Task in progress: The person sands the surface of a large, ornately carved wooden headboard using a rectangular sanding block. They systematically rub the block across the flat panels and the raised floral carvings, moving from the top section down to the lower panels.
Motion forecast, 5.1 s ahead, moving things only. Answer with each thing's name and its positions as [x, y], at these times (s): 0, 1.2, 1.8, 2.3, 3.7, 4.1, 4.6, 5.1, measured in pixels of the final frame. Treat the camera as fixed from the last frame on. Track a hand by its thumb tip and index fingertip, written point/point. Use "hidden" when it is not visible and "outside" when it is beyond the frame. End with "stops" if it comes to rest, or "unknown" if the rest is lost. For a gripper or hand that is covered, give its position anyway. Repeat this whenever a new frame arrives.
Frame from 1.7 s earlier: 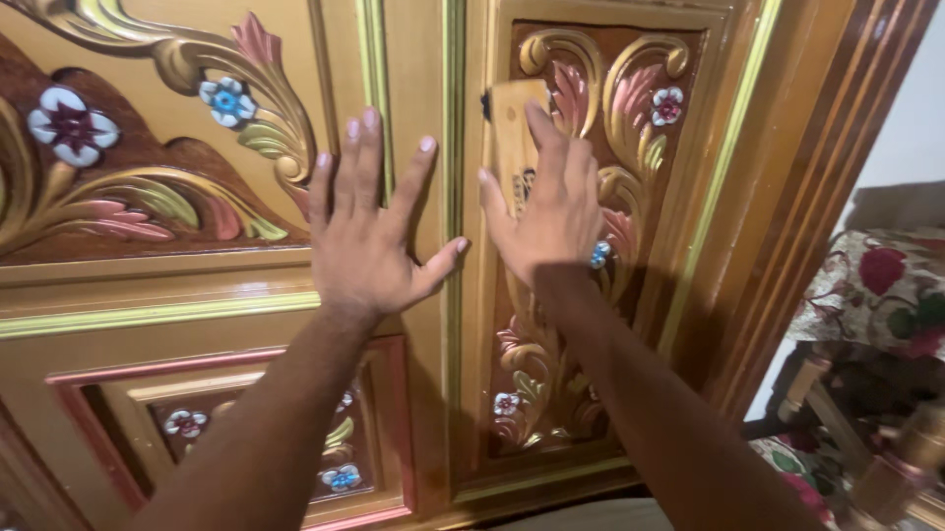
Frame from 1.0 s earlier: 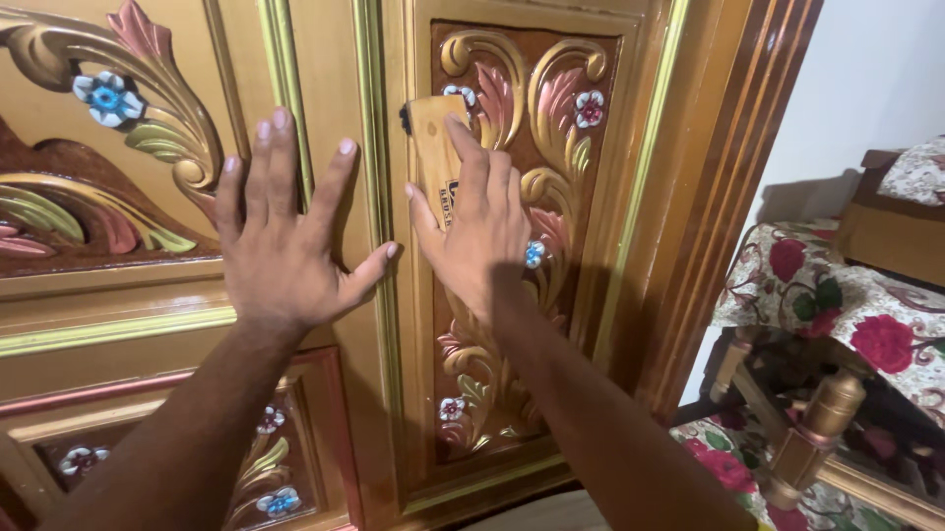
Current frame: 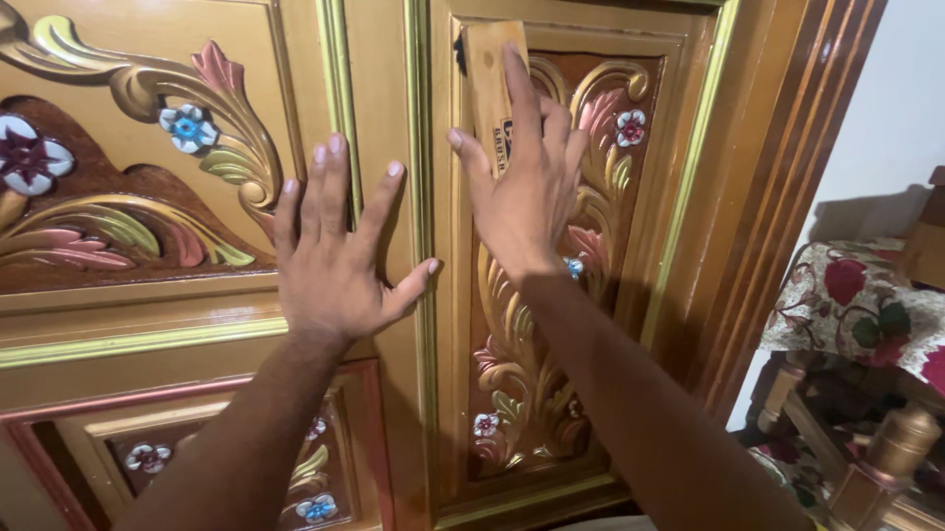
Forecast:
wooden brush with black bristles: [498, 106] [544, 119] [510, 247] [490, 132] [544, 146] [520, 195] [611, 173] [572, 230]
right hand: [453, 142]/[514, 58] [494, 142]/[567, 68] [477, 272]/[528, 194] [466, 176]/[523, 75] [499, 183]/[557, 118] [490, 240]/[532, 168] [587, 206]/[642, 147] [551, 269]/[590, 207]

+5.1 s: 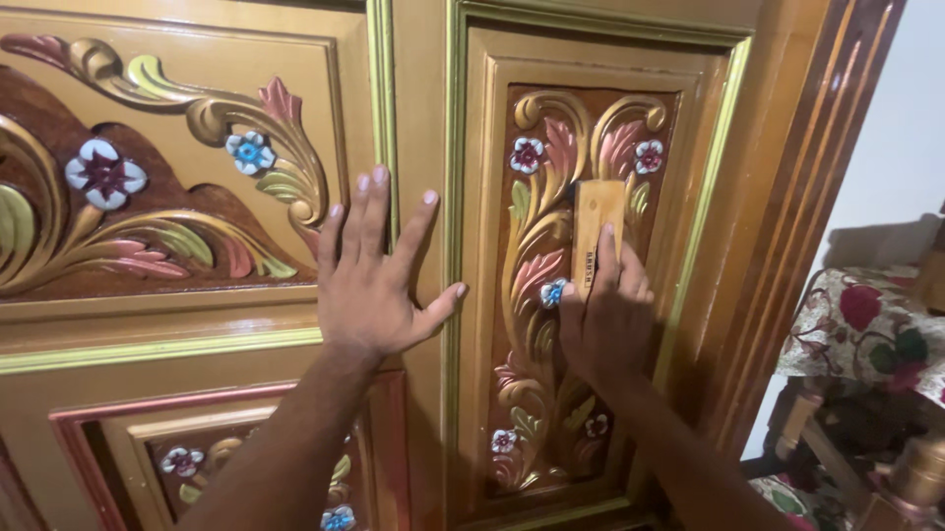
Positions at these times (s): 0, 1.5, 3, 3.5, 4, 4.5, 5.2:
wooden brush with black bristles: [598, 248] [653, 200] [629, 128] [683, 120] [598, 106] [706, 121] [509, 110]
right hand: [577, 285]/[616, 226] [621, 235]/[677, 173] [599, 178]/[637, 109] [646, 172]/[696, 101] [588, 171]/[604, 90] [668, 162]/[722, 97] [485, 174]/[512, 75]

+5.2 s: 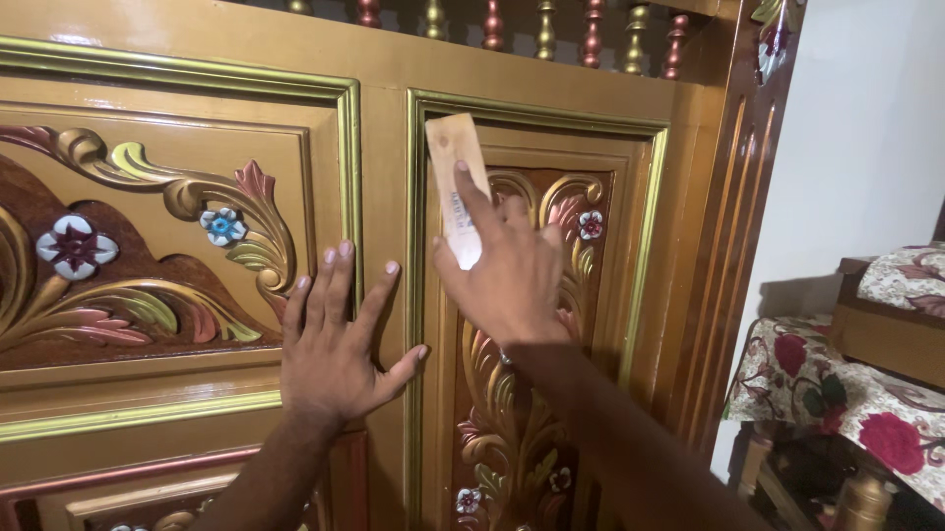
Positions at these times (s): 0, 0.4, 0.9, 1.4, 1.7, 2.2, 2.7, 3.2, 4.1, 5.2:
wooden brush with black bristles: [462, 190] [458, 261] [450, 361] [444, 375] [453, 242] [439, 329] [439, 419] [446, 232] [434, 407] [452, 251]
left hand: [420, 347]/[389, 265] [420, 347]/[390, 265] [402, 334]/[389, 266] [403, 335]/[388, 265] [403, 331]/[389, 267] [393, 329]/[387, 267] stops
right hand: [442, 245]/[465, 162] [437, 315]/[457, 235] [427, 415]/[450, 344] [420, 425]/[453, 354] [427, 305]/[462, 221] [412, 383]/[444, 311] [411, 465]/[449, 399] [411, 296]/[460, 215] [398, 452]/[445, 387] [416, 307]/[465, 231]

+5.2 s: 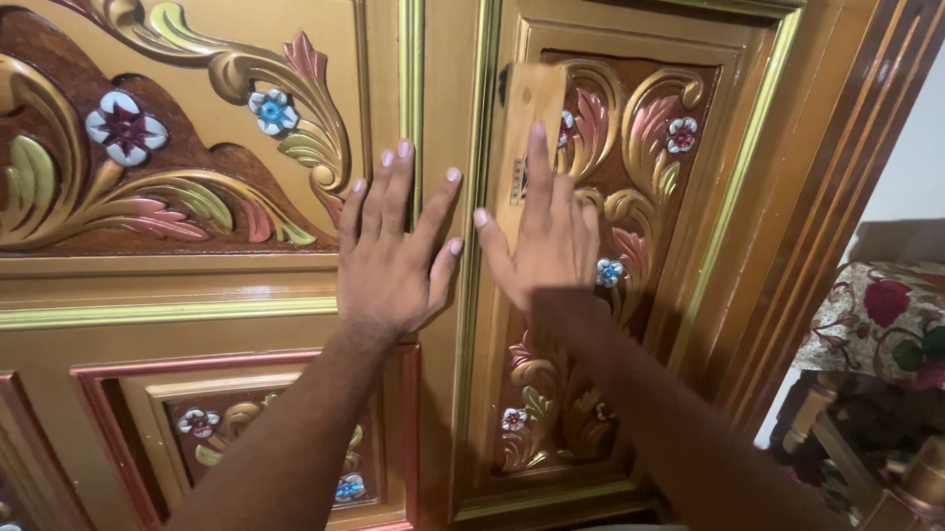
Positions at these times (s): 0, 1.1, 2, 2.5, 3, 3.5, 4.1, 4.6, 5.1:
wooden brush with black bristles: [529, 153] [529, 269] [458, 160] [448, 196] [440, 262] [460, 65] [434, 287] [438, 296] [424, 309]
left hand: [455, 239]/[453, 172] [438, 216]/[378, 143] [399, 207]/[376, 146] [394, 265]/[391, 212] [389, 311]/[384, 259] [390, 324]/[383, 287] [408, 361]/[361, 283] [414, 361]/[361, 284] [416, 360]/[337, 272]
right hand: [482, 218]/[548, 128] [487, 315]/[544, 250] [422, 223]/[483, 117] [386, 245]/[472, 151] [400, 299]/[456, 224] [409, 109]/[490, 10] [393, 325]/[461, 250] [412, 335]/[449, 263] [462, 361]/[399, 297]

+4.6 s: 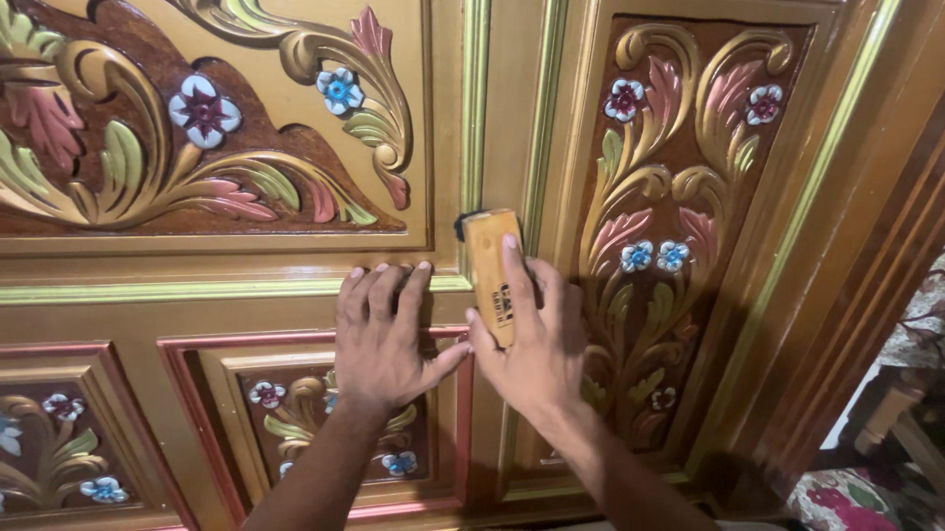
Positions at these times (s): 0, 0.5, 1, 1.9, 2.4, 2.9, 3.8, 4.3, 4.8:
wooden brush with black bristles: [498, 279] [485, 291] [476, 282] [468, 291] [461, 285] [475, 287] [368, 288] [471, 284] [500, 250]
left hand: [472, 343]/[421, 266] [475, 342]/[399, 253] [471, 344]/[389, 249] [467, 331]/[391, 250] [454, 339]/[402, 256] [337, 348]/[282, 265] [351, 328]/[268, 265] [346, 325]/[279, 274] [340, 327]/[273, 274]
right hand: [471, 317]/[511, 244] [523, 345]/[462, 278] [513, 319]/[456, 252] [500, 343]/[468, 263] [470, 333]/[463, 245] [506, 328]/[470, 256] [412, 313]/[349, 251] [500, 296]/[452, 245] [491, 252]/[489, 192]

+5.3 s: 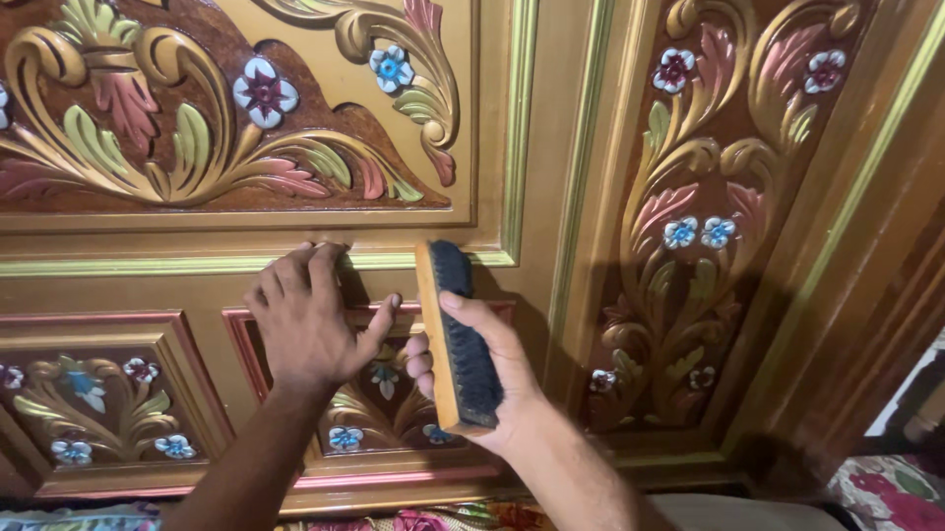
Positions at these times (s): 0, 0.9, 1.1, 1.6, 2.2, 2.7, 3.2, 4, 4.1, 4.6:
wooden brush with black bristles: [455, 336] [506, 310] [523, 304] [500, 311] [496, 306] [436, 360] [502, 311] [500, 302] [496, 308] [424, 338]
right hand: [464, 299]/[425, 319] [521, 278]/[462, 279] [522, 273]/[450, 283] [509, 283]/[463, 295] [512, 294]/[458, 297] [430, 343]/[419, 336] [504, 286]/[500, 291] [498, 283]/[501, 277] [498, 284]/[511, 277] [433, 306]/[397, 340]

